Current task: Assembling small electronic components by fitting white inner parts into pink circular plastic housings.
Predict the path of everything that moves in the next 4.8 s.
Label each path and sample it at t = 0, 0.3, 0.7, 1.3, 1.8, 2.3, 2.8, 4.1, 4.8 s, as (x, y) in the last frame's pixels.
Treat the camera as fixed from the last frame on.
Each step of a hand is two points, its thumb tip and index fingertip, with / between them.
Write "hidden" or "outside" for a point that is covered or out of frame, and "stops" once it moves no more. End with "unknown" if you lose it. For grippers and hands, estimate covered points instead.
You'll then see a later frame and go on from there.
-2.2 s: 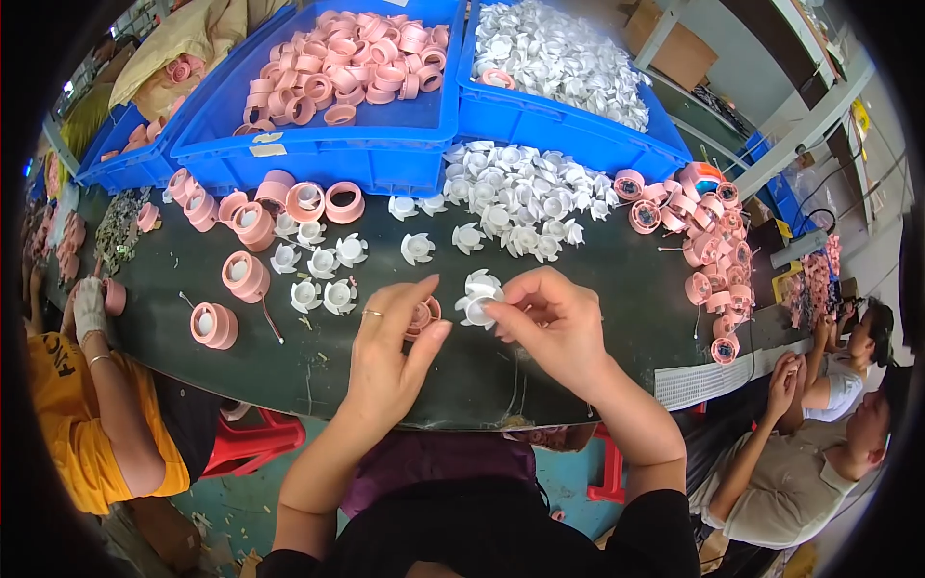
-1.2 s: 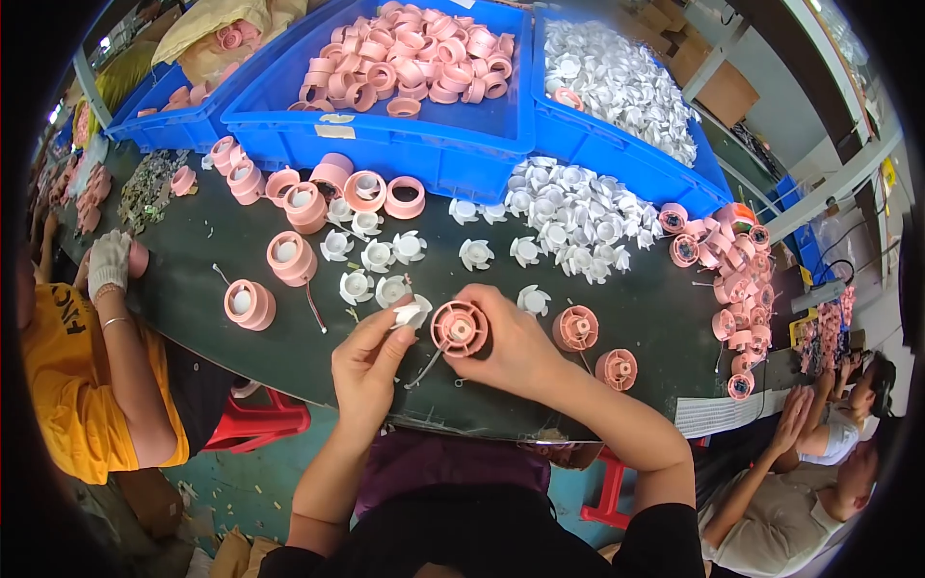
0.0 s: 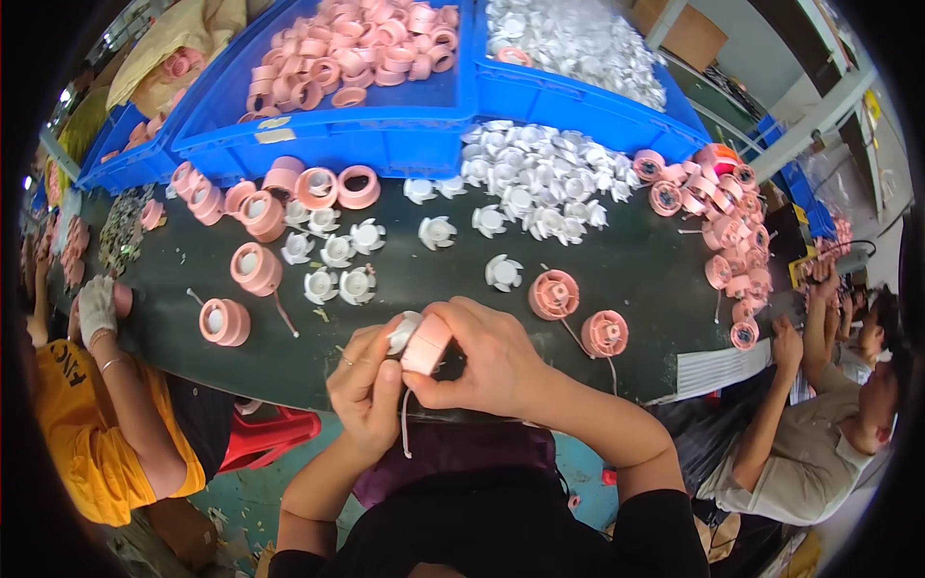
pink round housing with wire: (428, 345) (430, 332) (386, 324) (383, 312) stops
white plastic fan blade: (503, 272) (503, 272) (503, 272) (484, 289) (466, 305) (454, 313) (459, 318) (507, 342) (508, 343)
pink round housing with wire: (554, 293) (554, 293) (551, 292) (549, 291) (500, 332) (484, 346) (482, 353) (510, 346) (507, 345)
pink round housing with wire: (604, 334) (604, 334) (604, 334) (604, 334) (604, 334) (604, 334) (604, 334) (602, 333) (520, 294)
white plastic fan blade: (437, 231) (437, 231) (437, 231) (437, 231) (437, 231) (437, 231) (437, 231) (437, 231) (477, 259)
left hand: (398, 363)/(397, 321) (438, 374)/(410, 310) (377, 322)/(349, 298) (476, 322)/(475, 279) (450, 321)/(457, 298) (430, 324)/(439, 301) (435, 330)/(441, 305) (485, 393)/(502, 334) (475, 278)/(476, 247)
right hand: (414, 374)/(430, 317) (420, 366)/(442, 296) (494, 295)/(489, 248) (550, 320)/(558, 271) (481, 363)/(499, 294) (461, 368)/(482, 298) (459, 369)/(480, 296) (598, 362)/(622, 304) (504, 322)/(532, 251)

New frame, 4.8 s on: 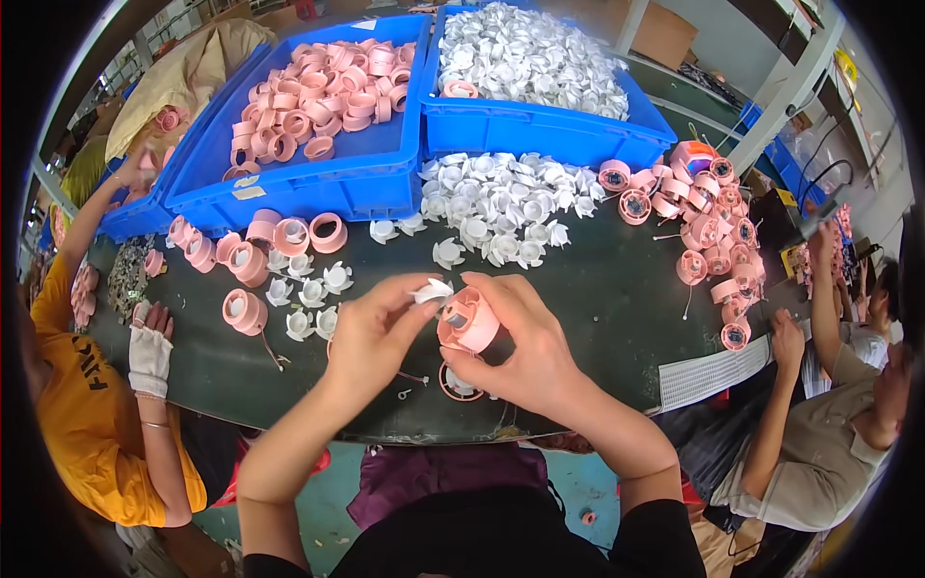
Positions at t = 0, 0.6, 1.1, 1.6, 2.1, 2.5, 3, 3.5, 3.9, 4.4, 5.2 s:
pink round housing with wire: (467, 321) (450, 343) (447, 347) (436, 329) (423, 297) (432, 282) (427, 282) (427, 282) (427, 282) hidden hidden
white plastic fan blade: (431, 290) (422, 317) (422, 326) (415, 314) (414, 284) (423, 274) (423, 278) (423, 278) (423, 278) hidden hidden
pink round housing with wire: (691, 267) (691, 267) (691, 267) (691, 267) (684, 259) (680, 254) (560, 222) stops
pink round housing with wire: hidden hidden hidden hidden hidden hidden (630, 301) (630, 301) (626, 308) (544, 243) (544, 243)
pink round housing with wire: hidden hidden hidden hidden hidden hidden (640, 333) (640, 333) (630, 334) (550, 312) (536, 289)
pink round housing with wire: hidden hidden hidden hidden hidden hidden hidden (629, 260) (578, 255) stops
pink round housing with wire: hidden hidden hidden hidden hidden hidden hidden hidden (466, 309) (472, 305) (452, 282)
left hand: (431, 309)/(432, 279) (421, 341)/(421, 299) (409, 348)/(418, 308) (419, 345)/(412, 288) (408, 322)/(416, 275) (421, 315)/(427, 284) (515, 330)/(524, 245) (543, 342)/(557, 271) (570, 372)/(613, 321) (473, 337)/(470, 288) (442, 277)/(448, 270)
right hand: (456, 348)/(474, 279) (433, 360)/(452, 293) (427, 368)/(449, 299) (420, 354)/(444, 283) (655, 260)/(680, 226) (677, 262)/(707, 235) (738, 288)/(763, 281) (658, 241)/(662, 222) (620, 347)/(648, 297) (557, 331)/(562, 293) (532, 317)/(533, 265)

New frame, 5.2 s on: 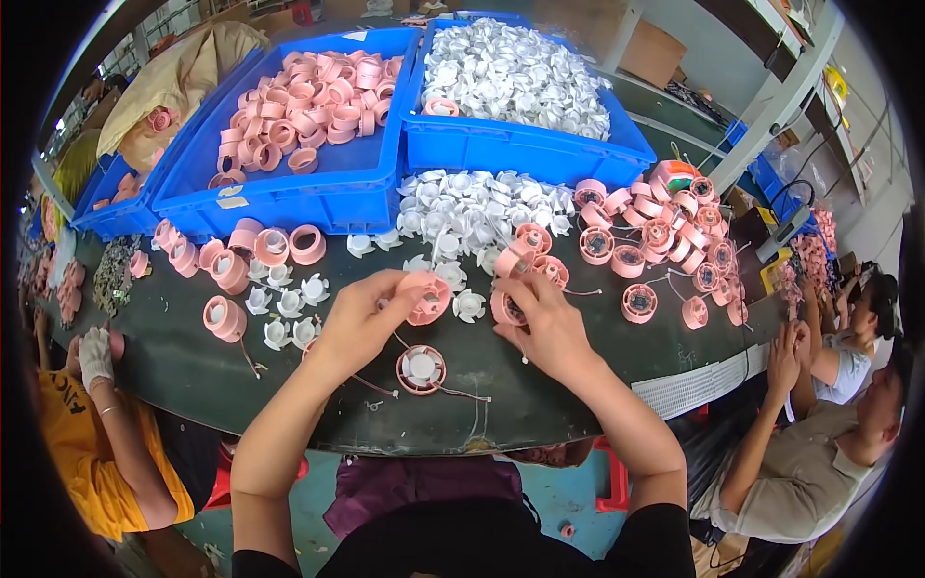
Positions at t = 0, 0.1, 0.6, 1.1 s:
pink round housing with wire: (423, 298) (413, 295) (398, 300) (387, 300)
left hand: (413, 292)/(420, 285) (397, 286)/(407, 283) (373, 293)/(395, 287) (362, 294)/(383, 283)
right hand: (503, 333)/(505, 282) (520, 333)/(510, 275) (468, 313)/(466, 291) (467, 332)/(466, 308)

